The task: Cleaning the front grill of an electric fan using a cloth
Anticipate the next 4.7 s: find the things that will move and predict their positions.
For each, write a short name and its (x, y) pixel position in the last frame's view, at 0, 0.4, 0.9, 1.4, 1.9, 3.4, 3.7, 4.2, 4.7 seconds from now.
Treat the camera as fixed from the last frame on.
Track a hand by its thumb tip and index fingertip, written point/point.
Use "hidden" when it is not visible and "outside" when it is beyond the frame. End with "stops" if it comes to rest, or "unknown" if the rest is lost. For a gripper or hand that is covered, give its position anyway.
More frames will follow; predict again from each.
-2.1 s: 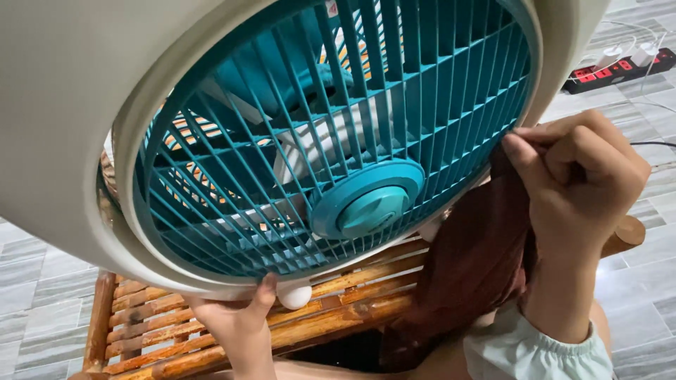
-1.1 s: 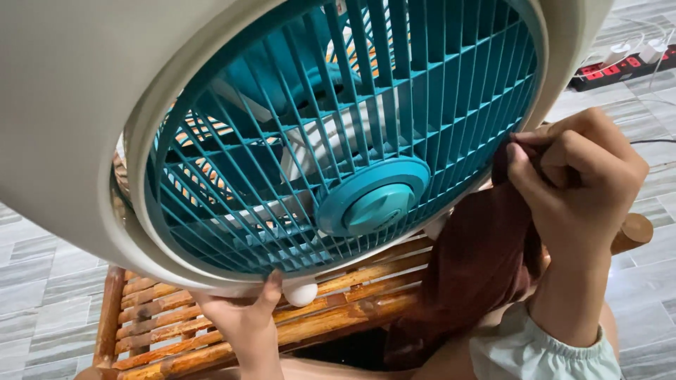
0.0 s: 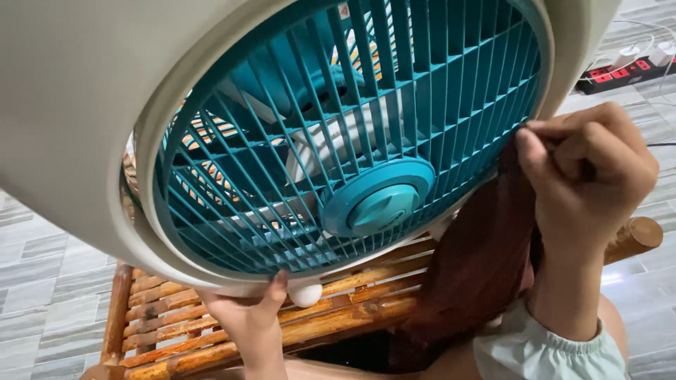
dark maroon cloth: (481, 253) (487, 255) (486, 255) (488, 256) (498, 254) (483, 258) stops
right hand: (520, 134)/(547, 158) (512, 149)/(567, 191) (510, 148)/(567, 189) (515, 151)/(575, 193) (556, 165)/(598, 209) (499, 181)/(524, 182) (496, 172)/(535, 188) (495, 172)/(535, 193) (502, 173)/(553, 205)

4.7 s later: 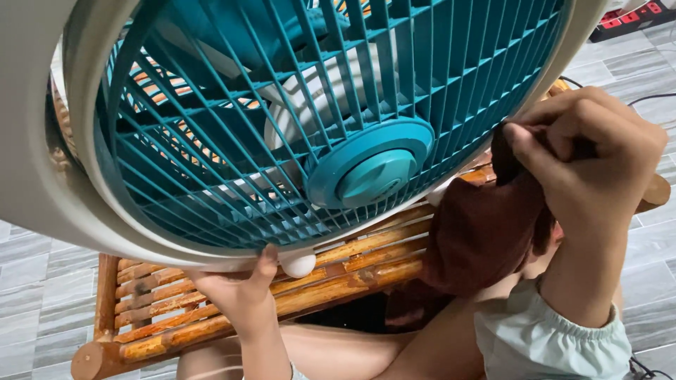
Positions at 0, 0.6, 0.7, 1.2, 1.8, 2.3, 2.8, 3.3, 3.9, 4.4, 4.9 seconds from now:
right hand: (509, 135)/(569, 167) (504, 151)/(566, 179) (502, 149)/(564, 176) (501, 125)/(561, 174) (499, 168)/(539, 163) (503, 139)/(523, 135) (497, 137)/(535, 174) (495, 151)/(509, 136) (503, 143)/(516, 130) (490, 150)/(502, 133) (494, 169)/(500, 150)

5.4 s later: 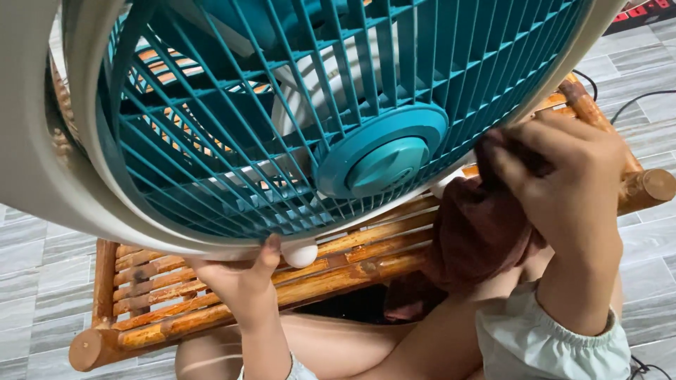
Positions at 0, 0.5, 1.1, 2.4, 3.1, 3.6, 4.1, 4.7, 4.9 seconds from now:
right hand: (492, 144)/(500, 129) (497, 133)/(509, 126) (507, 129)/(515, 120) (496, 155)/(499, 130) (501, 174)/(508, 155) (493, 137)/(510, 136) (488, 149)/(497, 131) (498, 144)/(513, 135) (483, 154)/(490, 134)

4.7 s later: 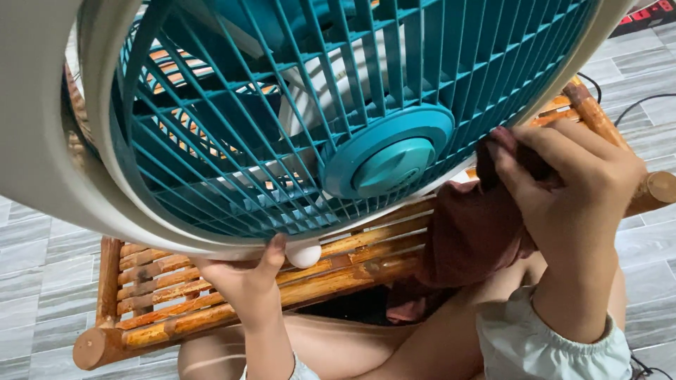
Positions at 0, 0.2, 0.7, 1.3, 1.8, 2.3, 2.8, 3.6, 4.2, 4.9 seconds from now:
right hand: (499, 146)/(514, 138) (484, 157)/(491, 137) (490, 149)/(506, 152) (491, 143)/(507, 139) (489, 159)/(509, 154) (488, 154)/(496, 144) (478, 170)/(484, 145) (485, 149)/(497, 143) (475, 169)/(482, 145) (480, 161)/(486, 140)

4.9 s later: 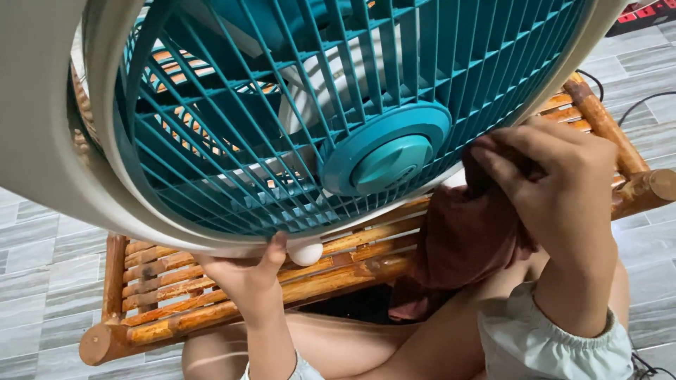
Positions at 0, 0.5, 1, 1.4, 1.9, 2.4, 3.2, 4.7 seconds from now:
right hand: (479, 159)/(485, 138) (475, 167)/(479, 143) (474, 174)/(483, 155) (467, 173)/(471, 154) (468, 162)/(480, 153) (472, 153)/(491, 145) (480, 149)/(498, 140) (471, 174)/(477, 153)

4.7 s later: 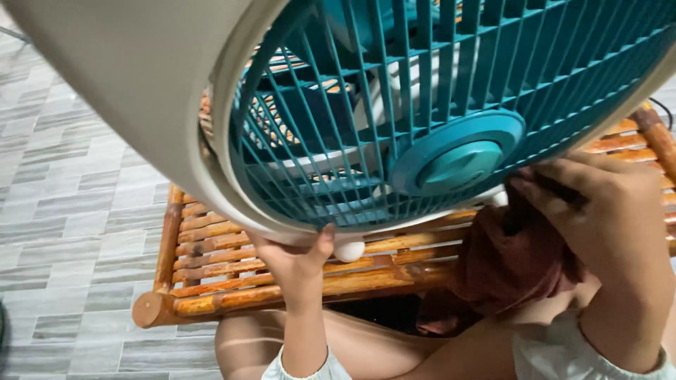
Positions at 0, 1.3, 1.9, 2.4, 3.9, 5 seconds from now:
right hand: (527, 187)/(536, 166) (539, 200)/(546, 183) (523, 184)/(531, 166) (519, 185)/(527, 166) (529, 172)/(544, 165) (528, 170)/(543, 157)

